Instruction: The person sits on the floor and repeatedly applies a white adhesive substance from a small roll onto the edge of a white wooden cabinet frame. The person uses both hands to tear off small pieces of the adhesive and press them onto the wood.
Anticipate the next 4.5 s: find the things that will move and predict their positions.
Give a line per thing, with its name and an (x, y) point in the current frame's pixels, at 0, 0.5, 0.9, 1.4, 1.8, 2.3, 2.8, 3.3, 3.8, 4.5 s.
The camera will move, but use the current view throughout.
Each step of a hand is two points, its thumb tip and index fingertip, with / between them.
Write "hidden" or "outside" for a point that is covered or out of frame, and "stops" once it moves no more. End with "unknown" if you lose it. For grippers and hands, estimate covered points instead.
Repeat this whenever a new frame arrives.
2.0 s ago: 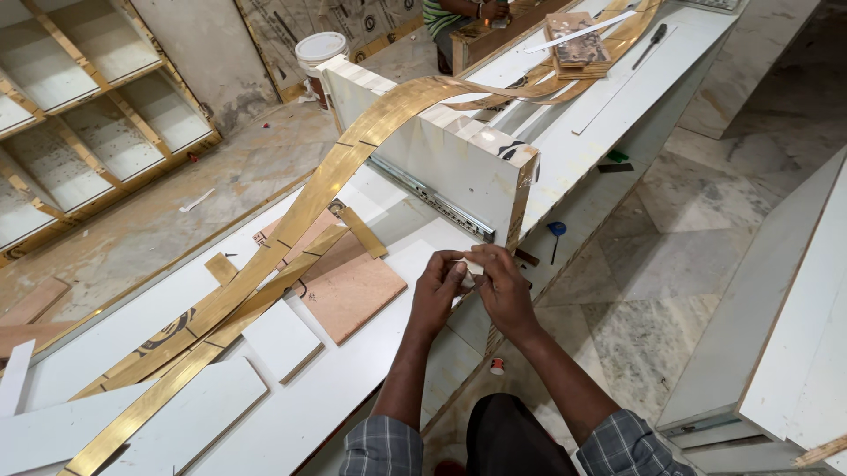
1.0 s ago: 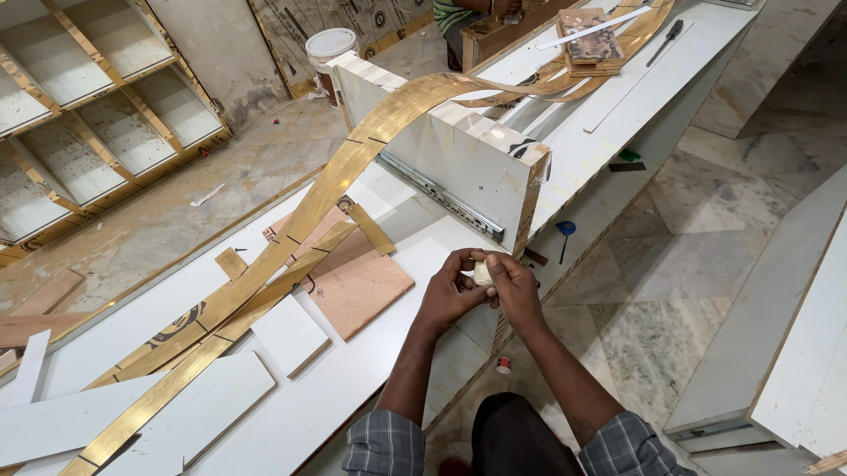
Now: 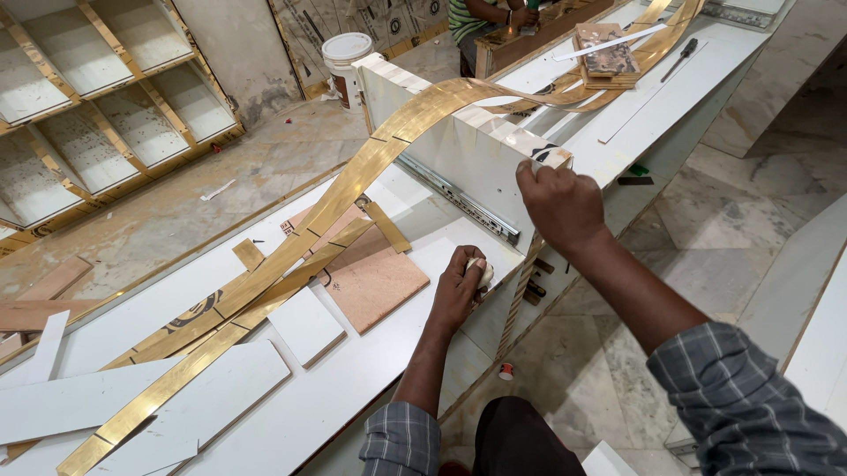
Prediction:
strip of white masking tape: (561, 159) (563, 161) (545, 205) (547, 206) (567, 200) (566, 188) (588, 210) (517, 261) (509, 279) (517, 259)
left hand: (481, 258)/(485, 260) (476, 255)/(483, 258) (475, 255)/(481, 258) (476, 255)/(482, 258) (474, 256)/(481, 258) (481, 258)/(488, 250) (495, 274)/(481, 239) (502, 284)/(481, 230) (504, 283)/(487, 234) (516, 296)/(504, 240)
right hand: (536, 184)/(529, 165) (533, 187)/(534, 183) (563, 227)/(554, 219) (527, 215)/(555, 209) (582, 207)/(581, 209) (577, 171)/(578, 173) (620, 213)/(619, 215) (534, 270)/(532, 259) (513, 289)/(510, 277) (506, 290)/(530, 238)

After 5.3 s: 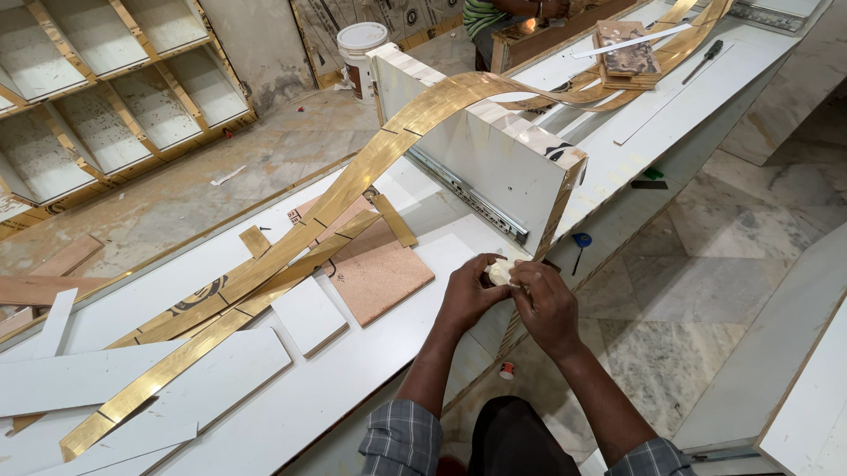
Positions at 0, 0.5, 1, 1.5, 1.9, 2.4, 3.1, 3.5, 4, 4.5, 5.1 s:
ball of white masking tape: (500, 272) (502, 273) (509, 273) (507, 272) (506, 277) (471, 370) (461, 429) (448, 433) (453, 413) (474, 298) (472, 274)
left hand: (514, 291)/(503, 262) (517, 292)/(506, 261) (519, 297)/(508, 248) (519, 293)/(504, 268) (517, 290)/(505, 274) (482, 371)/(477, 344) (467, 443)/(461, 395) (449, 430)/(443, 411) (456, 390)/(473, 388) (495, 306)/(479, 276) (493, 281)/(475, 259)
right hand: (513, 286)/(518, 277) (515, 281)/(523, 276) (521, 284)/(525, 265) (529, 286)/(523, 280) (521, 299)/(516, 274) (488, 385)/(487, 366) (471, 414)/(466, 398) (460, 441)/(450, 408) (465, 427)/(466, 392) (519, 292)/(517, 277) (501, 238)/(507, 236)

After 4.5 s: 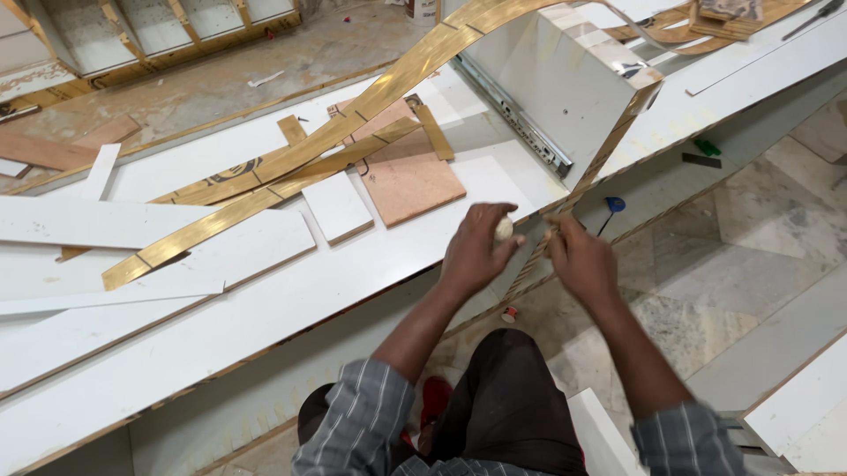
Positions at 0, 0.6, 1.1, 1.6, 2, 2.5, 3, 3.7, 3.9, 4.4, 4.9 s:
ball of white masking tape: (503, 229) (504, 208) stops
strip of white masking tape: hidden hidden hidden hidden hidden hidden hidden hidden (562, 209) (552, 226) (545, 226)
left hand: (523, 240)/(512, 208) (525, 218)/(510, 193) (524, 219)/(511, 196) (525, 221)/(511, 199) (525, 221)/(511, 198) (526, 220)/(512, 197) (523, 221)/(509, 199) (525, 222)/(511, 200) (527, 225)/(518, 200) (521, 222)/(512, 200) (517, 218)/(513, 201)
right hand: (548, 234)/(549, 220) (541, 178)/(547, 178) (541, 178)/(550, 178) (542, 176)/(551, 181) (547, 180)/(555, 183) (547, 179)/(549, 182) (566, 196)/(557, 181) (570, 209)/(569, 204) (574, 218)/(575, 212) (549, 243)/(549, 234) (544, 249)/(545, 244)

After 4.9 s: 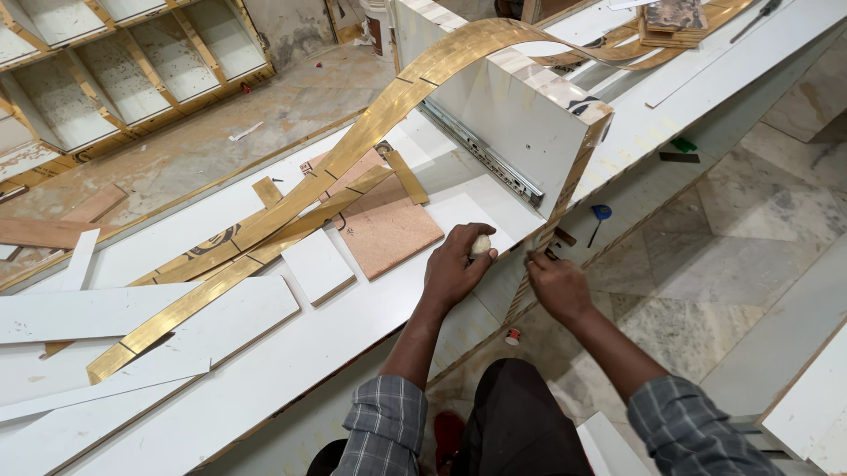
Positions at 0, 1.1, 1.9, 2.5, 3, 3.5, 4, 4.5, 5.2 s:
ball of white masking tape: (480, 245) (483, 236) (469, 233) (454, 292) (477, 291) (488, 249) (483, 253) (482, 264) (476, 277)
strip of white masking tape: (529, 249) (503, 254) (481, 244) (459, 255) (481, 253) (512, 220) (534, 241) (522, 264) hidden
left hand: (495, 252)/(491, 235) (489, 265)/(492, 218) (459, 224)/(475, 218) (447, 223)/(456, 218) (425, 211)/(443, 212) (487, 258)/(481, 233) (496, 270)/(484, 236) (493, 268)/(481, 247) (454, 266)/(468, 258)
right hand: (531, 272)/(532, 267) (510, 258)/(517, 251) (496, 244)/(497, 250) (476, 234)/(477, 235) (495, 245)/(493, 243) (526, 217)/(538, 210) (529, 232)/(542, 238) (506, 253)/(526, 260) (501, 283)/(499, 283)

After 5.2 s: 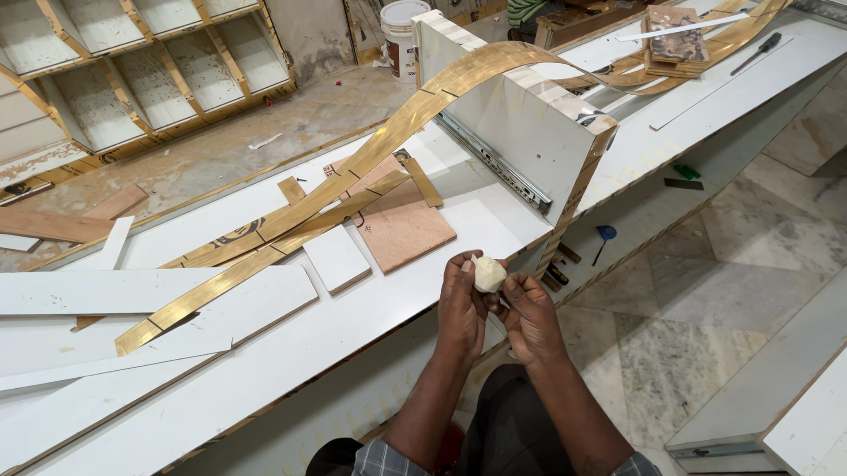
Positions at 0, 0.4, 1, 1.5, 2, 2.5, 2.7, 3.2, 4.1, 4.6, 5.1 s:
ball of white masking tape: (487, 274) (496, 289) (524, 324) (548, 345) (574, 366) (549, 349) hidden hidden hidden hidden hidden
left hand: (468, 261)/(480, 254) (473, 273)/(491, 268) (509, 297)/(529, 312) (531, 323)/(542, 341) (575, 365)/(580, 331) (537, 317)/(547, 335) (531, 309)/(534, 312) (552, 308)/(553, 309) (537, 217)/(537, 215) (526, 212)/(528, 208) (527, 207)/(527, 206)
right hand: (510, 281)/(509, 281) (508, 300)/(513, 272) (526, 310)/(527, 284) (550, 338)/(534, 312) (615, 329)/(602, 296) (560, 331)/(549, 299) (542, 257)/(583, 205) (530, 261)/(549, 228) (581, 214)/(591, 190) (558, 224)/(561, 206) (562, 241)/(568, 223)

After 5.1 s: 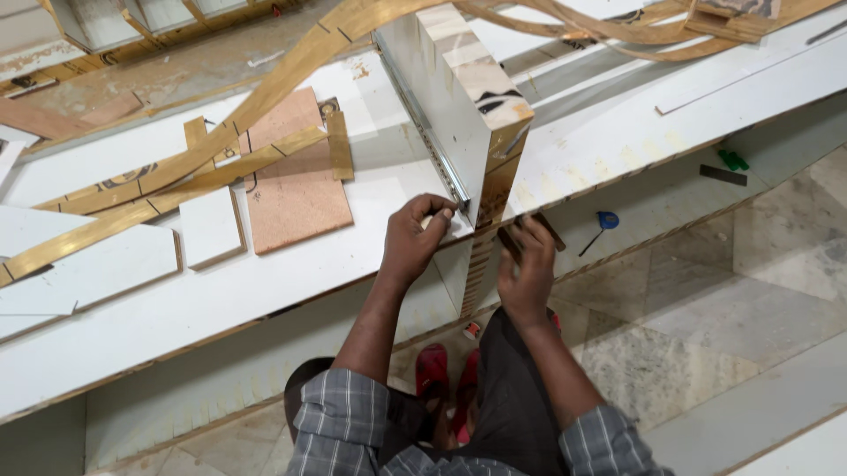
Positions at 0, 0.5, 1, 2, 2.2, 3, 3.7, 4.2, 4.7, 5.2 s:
ball of white masking tape: hidden hidden hidden (458, 298) (467, 309) (450, 322) (446, 323) (430, 341) (421, 330) (422, 316)
strip of white masking tape: hidden hidden hidden (505, 239) (511, 235) (501, 246) (472, 268) (423, 297) (415, 287) (436, 314)
left hand: (447, 210)/(451, 208) (449, 218)/(455, 215) (464, 243)/(467, 233) (456, 293)/(458, 276) (463, 303)/(467, 292) (451, 315)/(454, 303) (440, 315)/(447, 305) (417, 333)/(430, 325) (398, 325)/(419, 310) (405, 316)/(424, 301)
right hand: (505, 252)/(517, 233) (505, 229)/(498, 222) (497, 224)/(493, 215) (504, 249)/(516, 245) (504, 243)/(525, 227) (507, 258)/(505, 249) (479, 303)/(476, 281) (423, 299)/(429, 271) (431, 294)/(432, 289) (456, 321)/(445, 324)

